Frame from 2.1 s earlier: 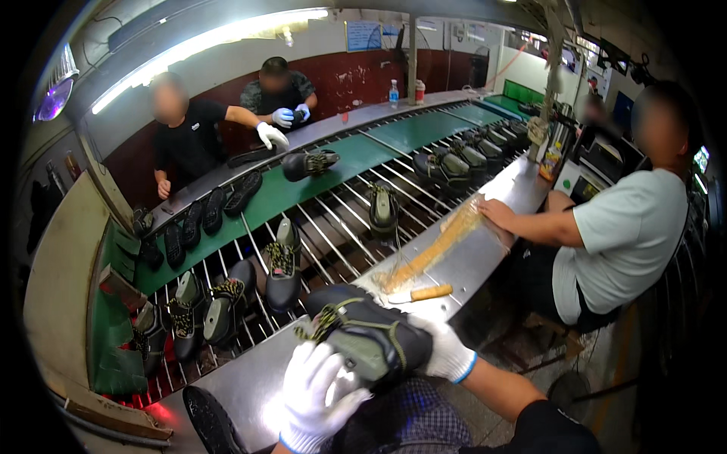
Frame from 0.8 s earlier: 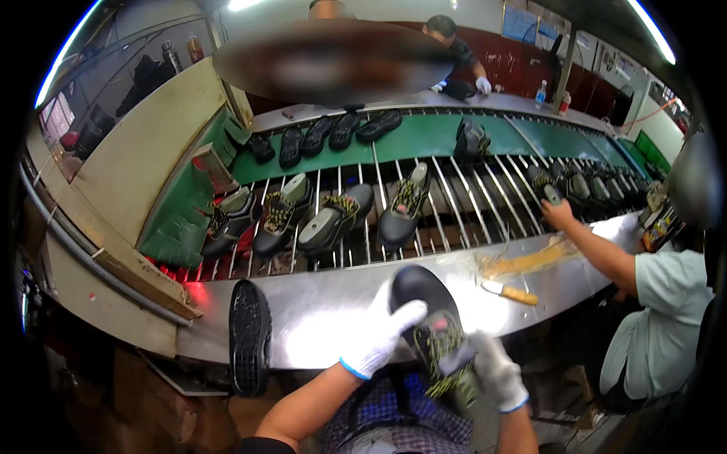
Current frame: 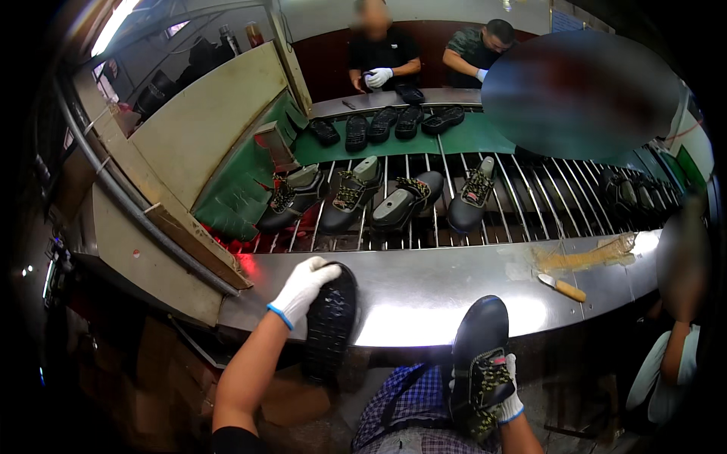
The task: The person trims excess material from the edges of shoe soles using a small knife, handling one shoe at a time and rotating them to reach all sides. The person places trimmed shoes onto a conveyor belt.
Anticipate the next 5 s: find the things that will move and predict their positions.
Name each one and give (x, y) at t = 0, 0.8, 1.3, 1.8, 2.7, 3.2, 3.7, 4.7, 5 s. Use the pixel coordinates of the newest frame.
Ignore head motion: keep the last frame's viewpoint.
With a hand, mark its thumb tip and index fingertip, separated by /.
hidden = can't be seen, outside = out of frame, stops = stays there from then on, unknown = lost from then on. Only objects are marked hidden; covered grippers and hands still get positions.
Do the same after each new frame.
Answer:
black shoe with yellow-green laces: (480, 365) (487, 399) (489, 397) (487, 398) (454, 394) (464, 396) (468, 401) (414, 388) (412, 386)
black rubber sole: (329, 322) (476, 350) (473, 356) (472, 358) (471, 331) (475, 353) (476, 357) (422, 337) (417, 331)
left hand: (334, 269)/(336, 268) (505, 325)/(523, 335) (513, 335)/(526, 339) (513, 338)/(527, 342) (476, 358)/(494, 321) (451, 378)/(468, 339) (456, 400)/(466, 348) (417, 364)/(422, 326) (417, 357)/(420, 317)
right hand: (511, 353)/(466, 359) (506, 398)/(473, 397) (504, 400)/(469, 401) (506, 401)/(469, 402) (497, 358)/(500, 328) (489, 381)/(488, 327) (495, 374)/(499, 327) (441, 346)/(447, 323) (434, 329)/(436, 330)

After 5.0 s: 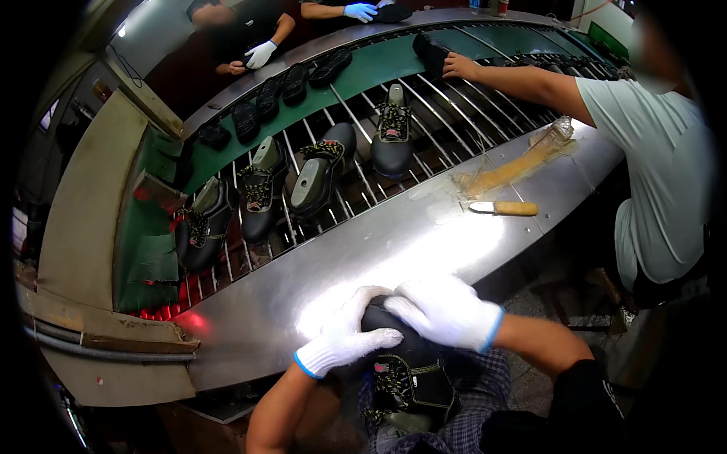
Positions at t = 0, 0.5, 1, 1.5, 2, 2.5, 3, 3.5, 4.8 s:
black shoe with yellow-green laces: (406, 369) (409, 386) (395, 374) (395, 372) (410, 389) (411, 369) (414, 363) (442, 344) (358, 328)
black rubber sole: (386, 302) (395, 308) (405, 315) (408, 338) (411, 368) (421, 393) (418, 398) (450, 372) (402, 317)
left hand: (396, 337)/(382, 291) (411, 308)/(408, 305) (368, 291)/(369, 287) (344, 286)/(362, 278) (325, 334)/(368, 318) (406, 324)/(418, 332) (419, 413)/(395, 387) (455, 391)/(429, 365) (288, 305)/(304, 267)
right hand: (401, 302)/(404, 298) (426, 347)/(431, 307) (418, 389)/(419, 337) (367, 341)/(361, 275) outside/(402, 364) (451, 405)/(448, 343) (427, 414)/(429, 382) (461, 395)/(463, 347) (416, 333)/(393, 286)

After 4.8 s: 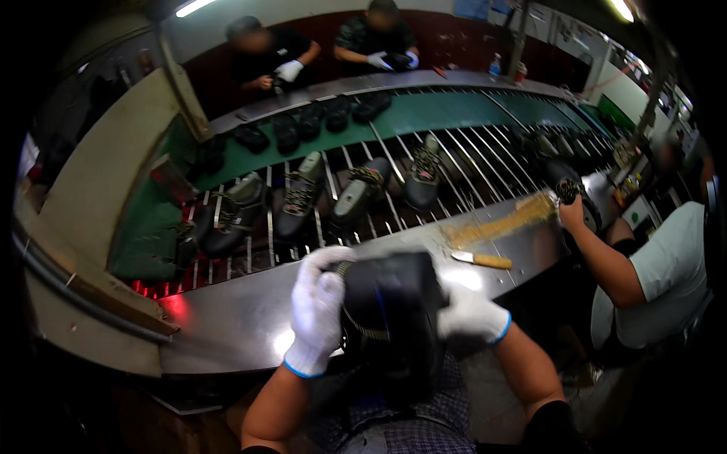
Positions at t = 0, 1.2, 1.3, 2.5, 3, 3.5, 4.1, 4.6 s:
black shoe with yellow-green laces: (381, 318) (352, 284) (352, 285) (351, 292) (344, 295) (336, 297) (345, 296) (335, 300)
black rubber sole: (418, 312) (343, 267) (341, 270) (350, 258) (345, 251) (345, 249) (335, 276) (332, 271)
small knife with wooden handle: (482, 260) (323, 307) (323, 309) (444, 250) (394, 259) (344, 267) (362, 233) (367, 261)
left hand: (342, 281)/(350, 259) (338, 324)/(308, 279) (336, 325)/(307, 282) (343, 297)/(322, 268) (357, 290)/(333, 245) (354, 292)/(328, 247) (360, 299)/(345, 255) (336, 311)/(321, 269)
right hand: (422, 332)/(405, 295) (336, 326)/(351, 315) (338, 335)/(351, 320) (428, 253)/(446, 248) (360, 274)/(368, 283) (350, 275)/(373, 277) (365, 263)/(378, 239) (366, 268)/(380, 234)

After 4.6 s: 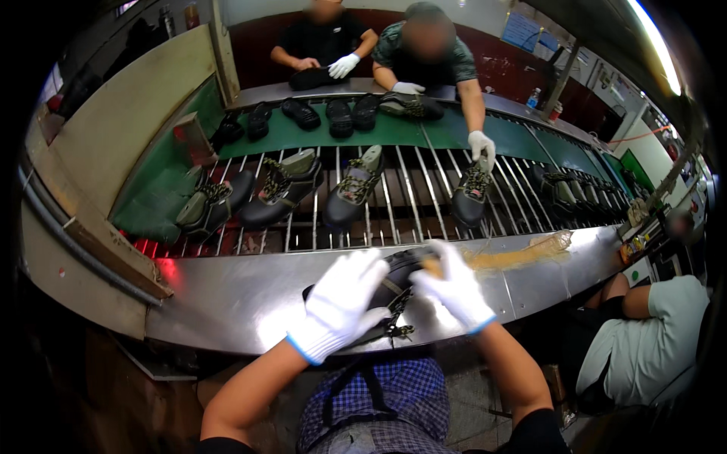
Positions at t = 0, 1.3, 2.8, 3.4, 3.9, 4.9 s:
black shoe with yellow-green laces: (384, 297) (387, 293) (362, 303) (366, 301) (352, 315) (332, 325)
black rubber sole: (386, 268) (402, 258) (291, 293) (292, 282) (283, 294) (339, 297)
small knife with wooden handle: (431, 264) (457, 278) (403, 311) (406, 320) (413, 323) (445, 277)
left hand: (384, 309)/(384, 264) (404, 295)/(402, 230) (381, 326)/(381, 262) (376, 324)/(386, 253) (377, 327)/(393, 269) (303, 305)/(311, 285)
right hand: (421, 270)/(435, 240) (440, 288)/(453, 276) (400, 321)/(405, 318) (408, 333)/(409, 329) (408, 336)/(413, 323) (447, 295)/(459, 276)

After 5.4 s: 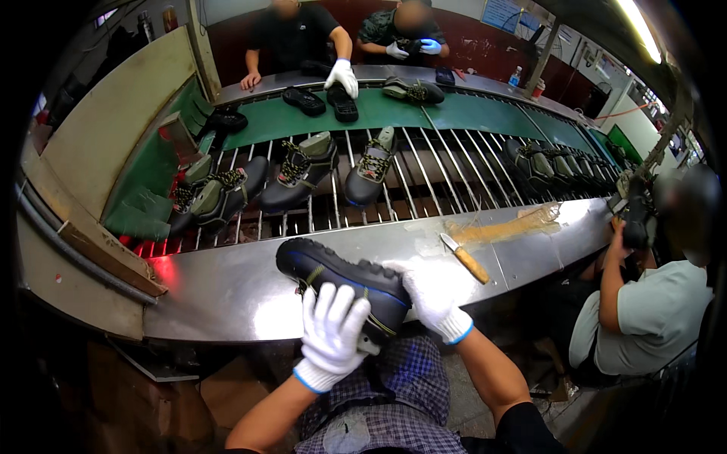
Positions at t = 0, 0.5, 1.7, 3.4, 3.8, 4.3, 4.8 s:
black shoe with yellow-green laces: (352, 293) (375, 277) (357, 296) (461, 161) (477, 150) stops
black rubber sole: (346, 266) (368, 247) (366, 263) hidden (490, 156) stops
black rubber sole: hidden hidden hidden (277, 113) (277, 113) (306, 121) (308, 234)
left hand: (369, 327)/(365, 298) (395, 328)/(381, 263) (373, 344)/(344, 285) (220, 184)/(209, 157) (222, 149)/(227, 125) unknown
right hand: (403, 275)/(387, 267) (411, 252)/(400, 238) (398, 256)/(385, 227) (453, 154)/(478, 136) (259, 160)/(258, 139) (279, 149)/(279, 145) (289, 321)/(289, 309)

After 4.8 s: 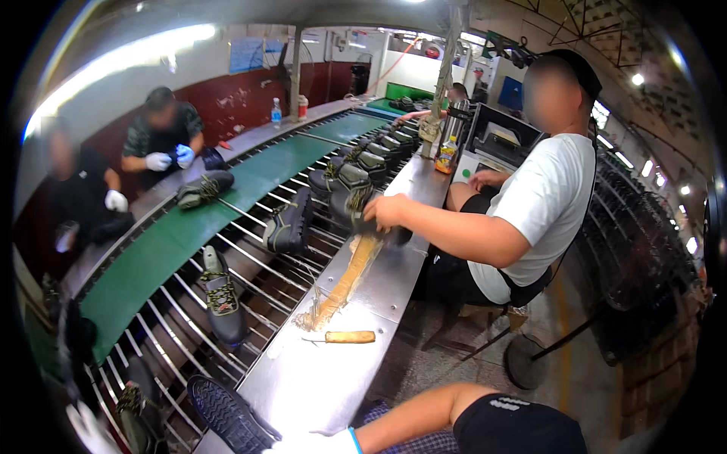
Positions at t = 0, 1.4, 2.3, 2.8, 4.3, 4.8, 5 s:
black shoe with yellow-green laces: (223, 299) (249, 255) (389, 451) outside outside outside outside
black rubber sole: (231, 415) outside outside outside outside outside outside
right hand: outside (251, 259)/(267, 251) (380, 441)/(358, 449) (376, 423)/(352, 443) outside outside (399, 444)/outside

